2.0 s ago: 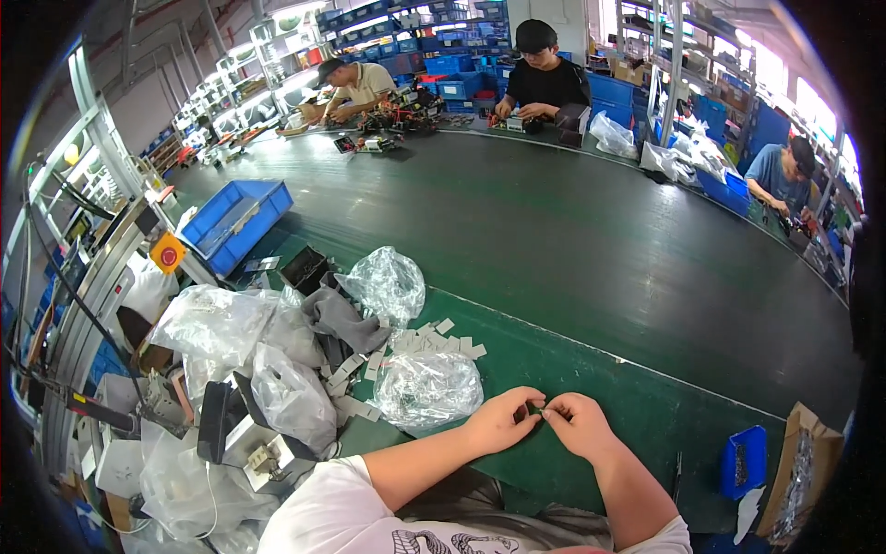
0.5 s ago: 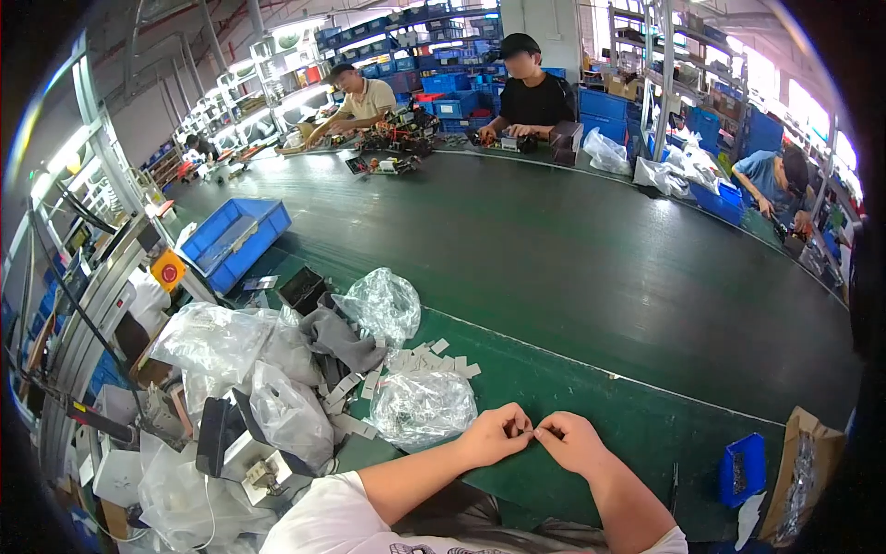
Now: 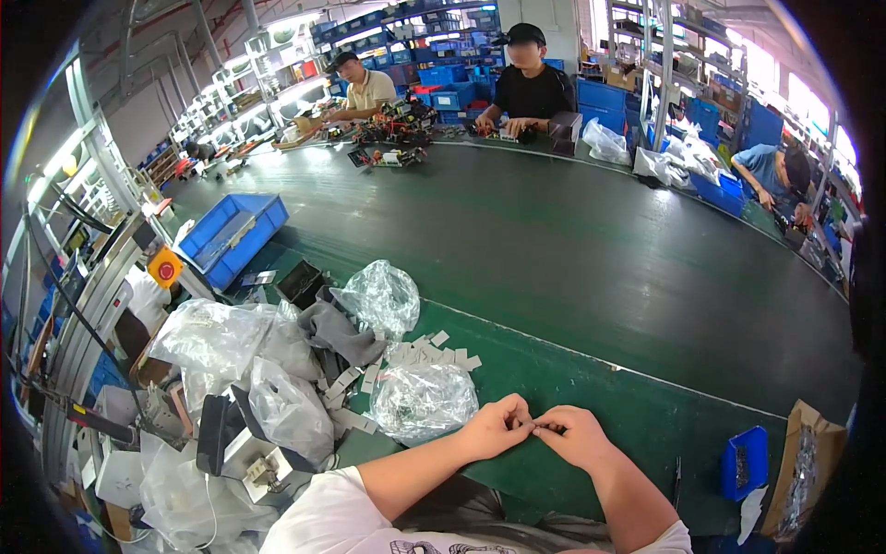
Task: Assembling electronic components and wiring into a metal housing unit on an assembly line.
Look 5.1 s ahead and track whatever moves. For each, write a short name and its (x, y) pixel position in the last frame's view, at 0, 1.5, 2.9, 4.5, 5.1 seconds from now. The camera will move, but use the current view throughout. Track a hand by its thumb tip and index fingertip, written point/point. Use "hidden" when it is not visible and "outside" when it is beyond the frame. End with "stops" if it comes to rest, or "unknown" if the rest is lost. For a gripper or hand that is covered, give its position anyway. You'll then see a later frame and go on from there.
left hand: (529, 428)/(522, 421) (515, 445)/(533, 427) (517, 428)/(520, 407) (522, 421)/(526, 411) (526, 428)/(527, 415)
right hand: (537, 433)/(536, 425) (565, 396)/(565, 395) (531, 435)/(530, 430) (536, 427)/(535, 422) (537, 435)/(534, 431)

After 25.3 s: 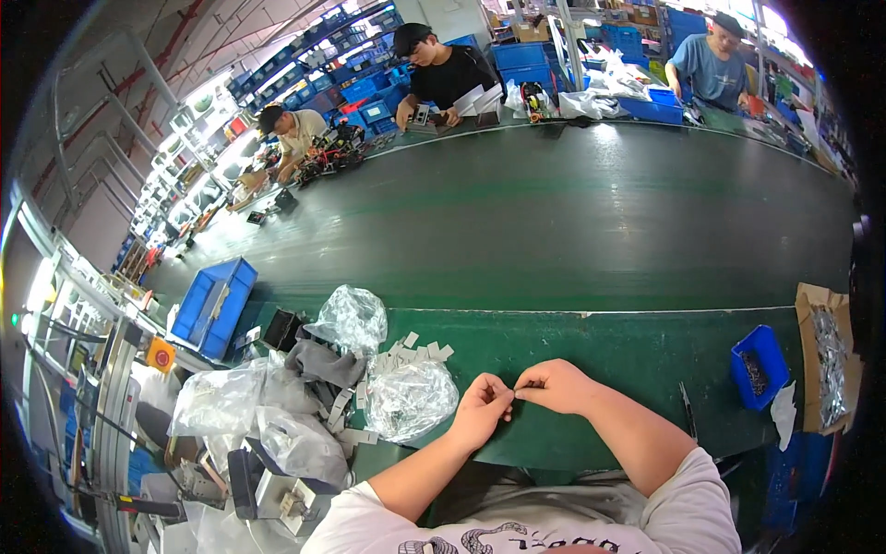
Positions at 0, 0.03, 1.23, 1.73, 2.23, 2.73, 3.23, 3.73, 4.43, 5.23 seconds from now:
right hand: (521, 397)/(519, 392) (521, 397)/(519, 391) (520, 393)/(520, 388) (519, 389)/(518, 386) (518, 388)/(519, 385) (520, 393)/(522, 390) (524, 393)/(530, 388) stops

